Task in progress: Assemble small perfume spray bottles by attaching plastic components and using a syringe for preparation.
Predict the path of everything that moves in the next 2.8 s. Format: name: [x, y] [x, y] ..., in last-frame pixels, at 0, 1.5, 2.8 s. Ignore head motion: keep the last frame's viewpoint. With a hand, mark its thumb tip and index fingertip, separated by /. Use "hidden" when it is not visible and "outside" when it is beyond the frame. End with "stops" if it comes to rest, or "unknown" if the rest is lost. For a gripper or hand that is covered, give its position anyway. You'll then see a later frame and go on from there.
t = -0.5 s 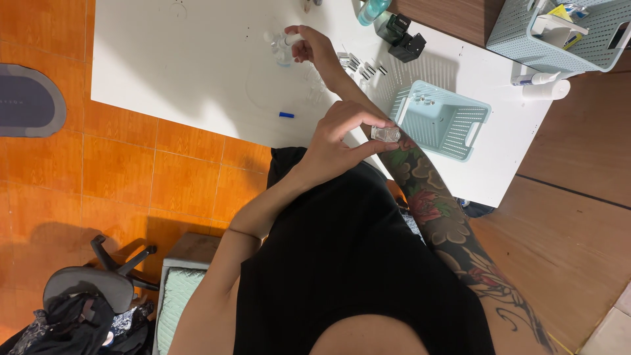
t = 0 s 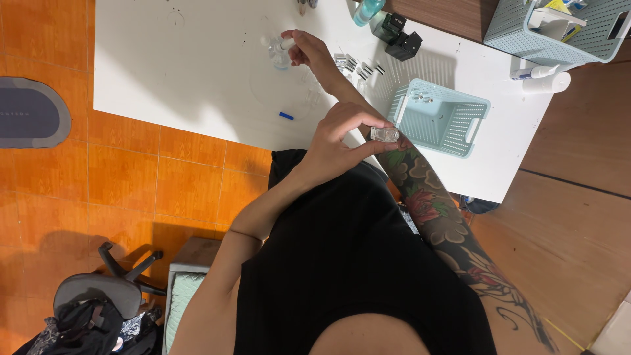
small clear glass bottle: [385, 134] [379, 133] [374, 109]
clear plastic syringe: [285, 44] [304, 84] [393, 102]
left hand: [391, 143]/[386, 128] [388, 145]/[379, 123] [385, 122]/[371, 103]
right hand: [297, 32]/[281, 38] [312, 105]/[304, 88] [376, 75]/[379, 73]

